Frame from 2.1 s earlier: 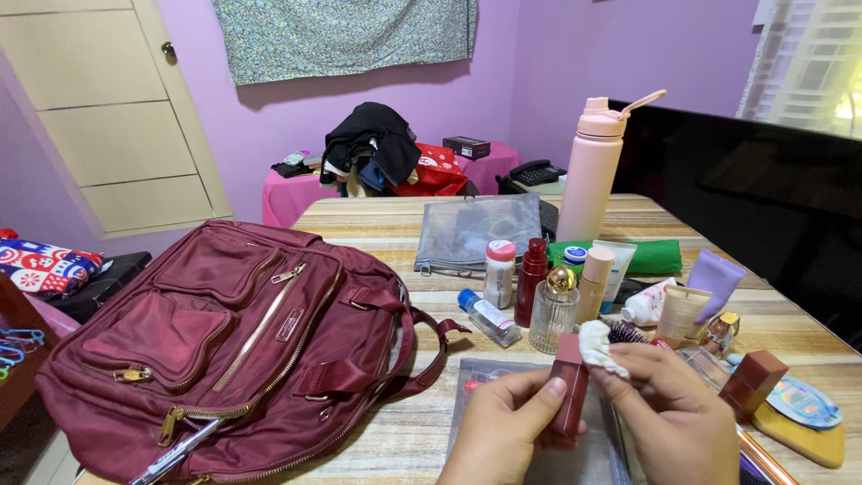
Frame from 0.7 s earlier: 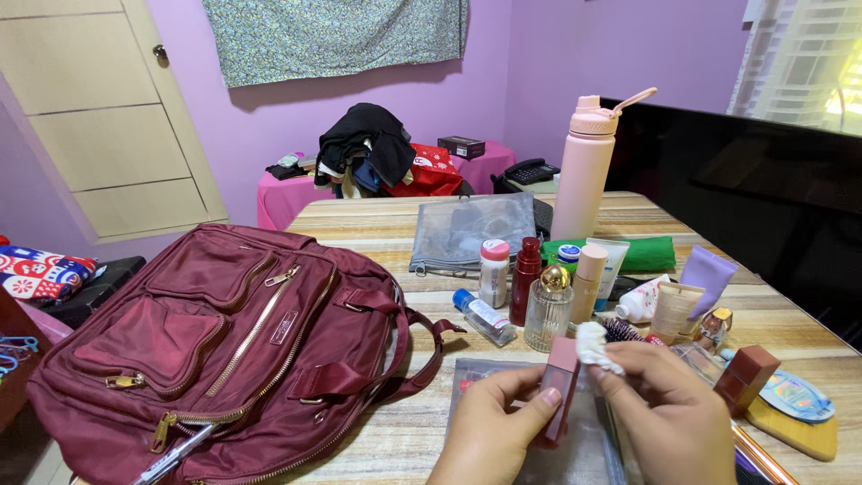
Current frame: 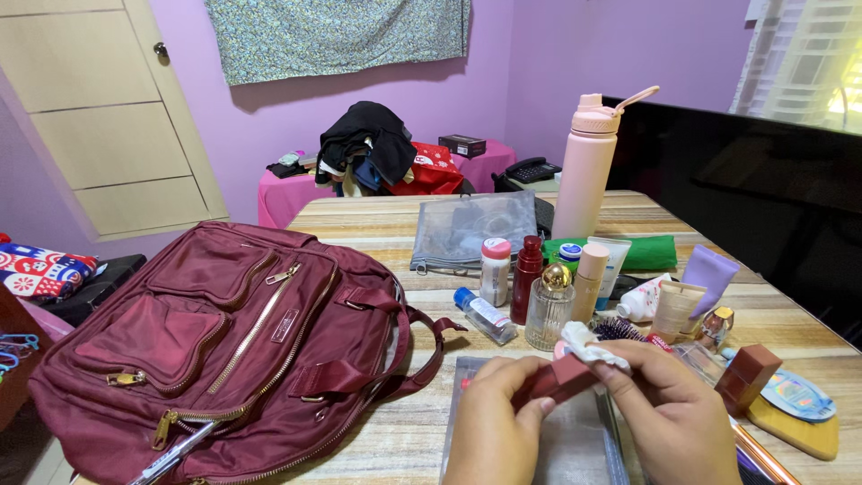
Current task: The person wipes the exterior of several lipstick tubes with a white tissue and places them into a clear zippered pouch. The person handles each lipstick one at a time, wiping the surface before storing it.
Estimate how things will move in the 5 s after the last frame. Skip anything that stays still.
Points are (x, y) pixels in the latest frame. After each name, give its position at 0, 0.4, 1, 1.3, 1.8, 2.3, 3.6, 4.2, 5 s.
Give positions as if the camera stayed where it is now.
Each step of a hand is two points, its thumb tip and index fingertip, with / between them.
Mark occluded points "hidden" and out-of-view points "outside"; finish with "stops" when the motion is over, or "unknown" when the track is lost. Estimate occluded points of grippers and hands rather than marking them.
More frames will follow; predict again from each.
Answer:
crumpled white tissue: (590, 346) (592, 346) (580, 353) (593, 348) (598, 347) (597, 347) (599, 346) (585, 354) (569, 368)
left hand: (548, 406)/(543, 366) (547, 407)/(545, 367) (540, 405)/(535, 358) (554, 416)/(552, 374) (551, 407)/(546, 361) (549, 403)/(542, 362) (553, 405)/(549, 363) (548, 411)/(543, 372) (530, 421)/(546, 380)
right hand: (605, 370)/(595, 349) (609, 367)/(597, 350) (598, 377)/(588, 359) (611, 369)/(598, 354) (611, 367)/(605, 350) (612, 368)/(605, 347) (616, 365)/(606, 348) (600, 373)/(593, 357) (594, 397)/(578, 377)

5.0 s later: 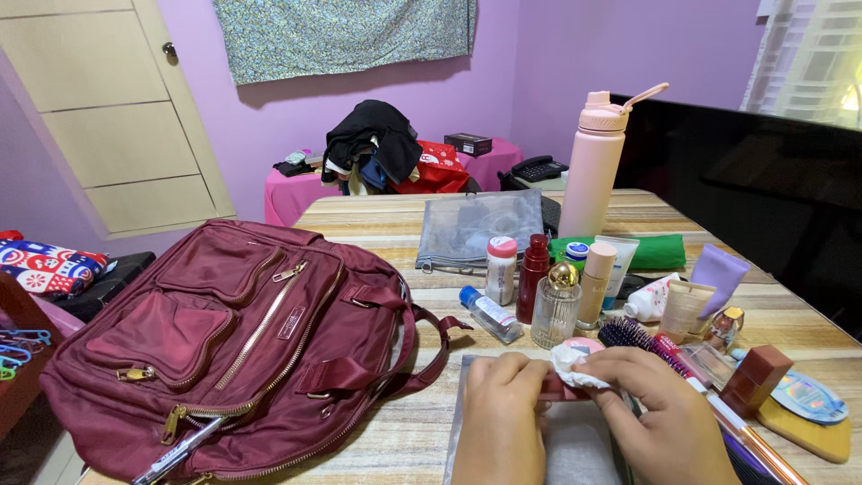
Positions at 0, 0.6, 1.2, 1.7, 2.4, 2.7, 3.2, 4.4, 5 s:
dusty-rose square lipstick tube: (558, 387) (555, 384) (573, 390) (571, 375) (557, 393) (549, 401) (545, 385) (553, 385) (568, 392)
crumpled white tissue: (575, 366) (574, 368) (609, 372) (609, 360) (574, 361) (567, 360) (575, 354) (585, 350) (588, 349)
left hand: (536, 419)/(552, 378) (538, 410)/(543, 364) (553, 404)/(567, 363) (562, 400)/(552, 360) (573, 399)/(561, 397) (544, 382)/(549, 386) (521, 366)/(546, 372) (543, 372)/(554, 371) (549, 380)/(575, 366)
right hand: (601, 396)/(584, 375) (604, 399)/(584, 376) (618, 373)/(603, 366) (633, 361)/(614, 353) (598, 395)/(576, 360) (594, 393)/(572, 365) (599, 391)/(581, 363) (602, 383)/(591, 356) (600, 378)/(590, 357)

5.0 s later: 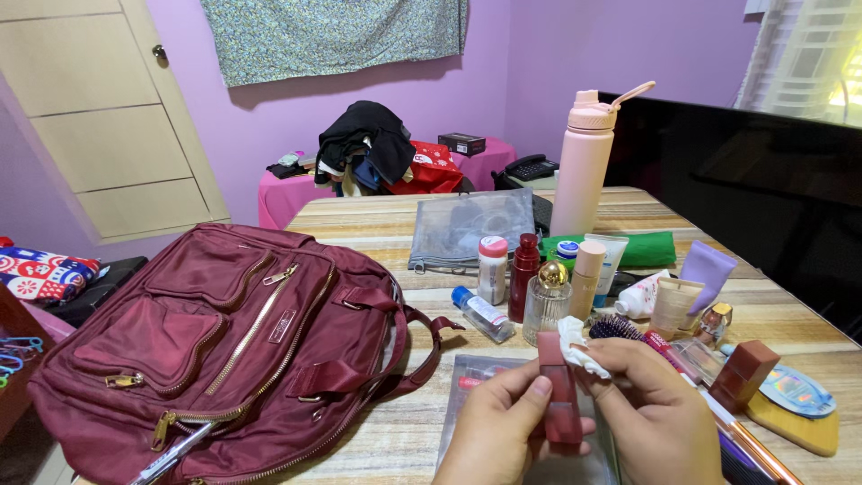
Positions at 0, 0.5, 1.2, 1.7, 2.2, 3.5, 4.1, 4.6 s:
dusty-rose square lipstick tube: (560, 391) (559, 387) (558, 382) (573, 394) (564, 389) (562, 393) (535, 378) (569, 393)
crumpled white tissue: (579, 348) (585, 348) (586, 346) (602, 337) (591, 345) (584, 351) (558, 372) (594, 347)
left hand: (541, 379)/(567, 365) (559, 386)/(564, 361) (548, 377)/(568, 363) (563, 391)/(582, 375) (554, 384)/(576, 375) (558, 392)/(562, 363) (530, 377)/(530, 348) (572, 414)/(571, 374)
right hand: (592, 376)/(581, 356) (595, 375)/(585, 355) (598, 376)/(589, 354) (609, 363)/(606, 340) (603, 375)/(595, 350) (606, 385)/(591, 364) (582, 403)/(565, 387) (608, 378)/(601, 357)

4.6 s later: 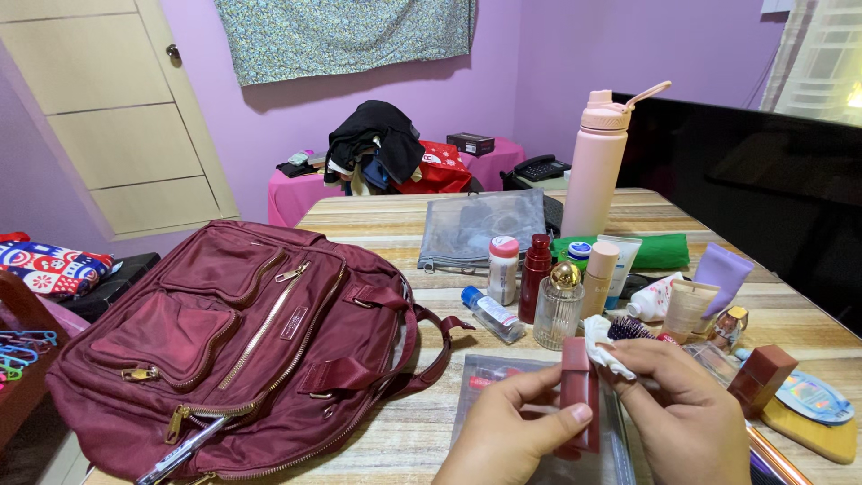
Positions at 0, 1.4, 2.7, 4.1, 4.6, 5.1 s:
dusty-rose square lipstick tube: (578, 393) (568, 394) (539, 357) (510, 360) stops
crumpled white tissue: (603, 348) (584, 359) (577, 374) (570, 368) (573, 373) (576, 375)
left hand: (581, 414)/(580, 374) (574, 416)/(569, 373) (531, 370)/(532, 336) (513, 361)/(473, 334) (512, 357)/(474, 349) (511, 357)/(477, 352)
right hand: (617, 379)/(610, 357) (606, 391)/(589, 368) (595, 404)/(585, 387) (594, 404)/(576, 378) (598, 403)/(582, 387) (600, 407)/(583, 393)

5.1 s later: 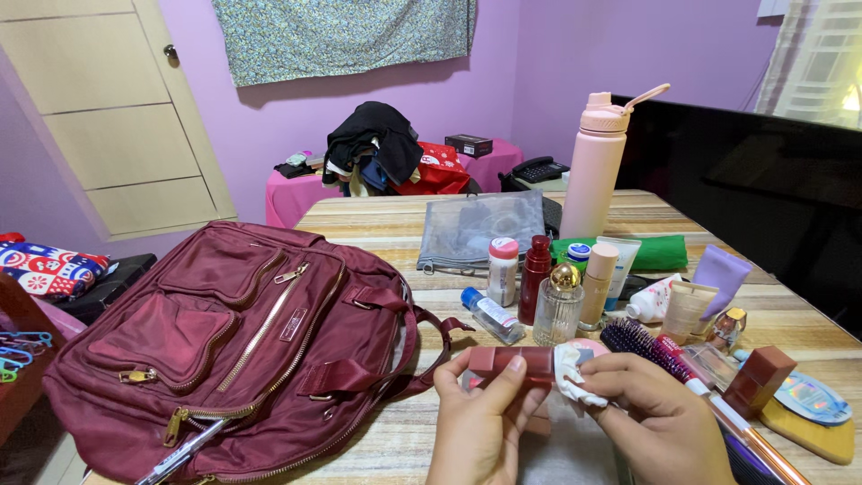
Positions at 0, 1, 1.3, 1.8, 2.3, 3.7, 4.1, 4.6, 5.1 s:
dusty-rose square lipstick tube: (512, 362) (510, 364) (517, 367) (511, 364) (555, 381) (693, 421) (692, 431) (674, 447) (655, 471)
crumpled white tissue: (576, 376) (575, 379) (584, 373) (595, 374) (707, 388) (721, 473) stops
clear gray mesh zippered pouch: (540, 435) (540, 435) (540, 435) (540, 435) (540, 435) (570, 462) (561, 461) stops
left hand: (512, 358)/(477, 353) (517, 360)/(476, 349) (522, 363)/(480, 349) (512, 363)/(469, 337) (553, 391)/(512, 326) (544, 432)/(532, 386) (522, 430)/(517, 396) stops
right hand: (600, 408)/(584, 394) (593, 414)/(579, 397) (609, 404)/(592, 382) (598, 388)/(596, 380) (687, 400)/(697, 384) (689, 427)/(718, 413) (706, 454)/(731, 429) (690, 468)/(709, 444) (676, 482)/(678, 465)

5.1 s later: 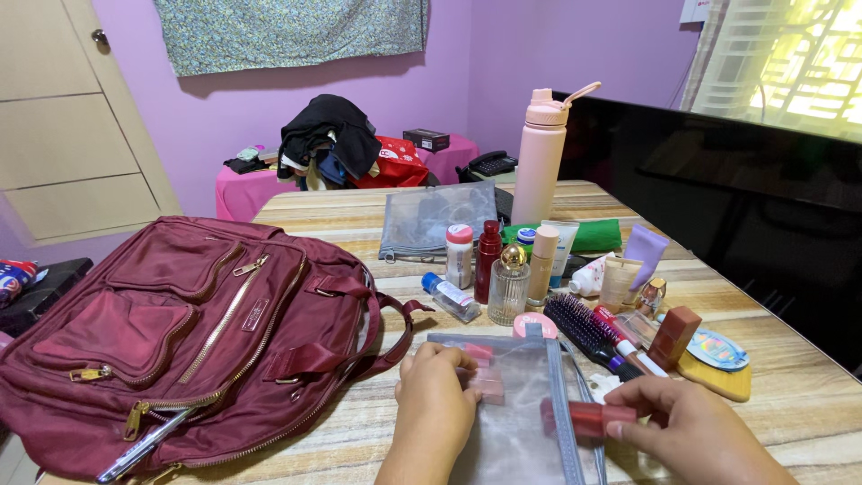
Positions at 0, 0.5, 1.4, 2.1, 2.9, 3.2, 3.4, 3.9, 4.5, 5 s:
dusty-rose square lipstick tube: (589, 419) (543, 415) (514, 419) (489, 396) stops
left hand: (480, 396)/(472, 369) (475, 399)/(461, 361) (469, 408)/(449, 370) (470, 412)/(445, 365) (485, 411)/(460, 352) (496, 409)/(490, 357) (499, 412)/(491, 359) (567, 437)/(558, 352) (598, 456)/(574, 368) (601, 447)/(573, 355)
right hand: (608, 429)/(611, 417) (574, 438)/(569, 416) (591, 386)/(589, 397) (575, 373)/(546, 390) (581, 370)/(577, 360) (562, 391)/(565, 367) (535, 418)/(531, 385) (613, 369)/(617, 345) (683, 386)/(688, 373) (685, 352)/(703, 327)

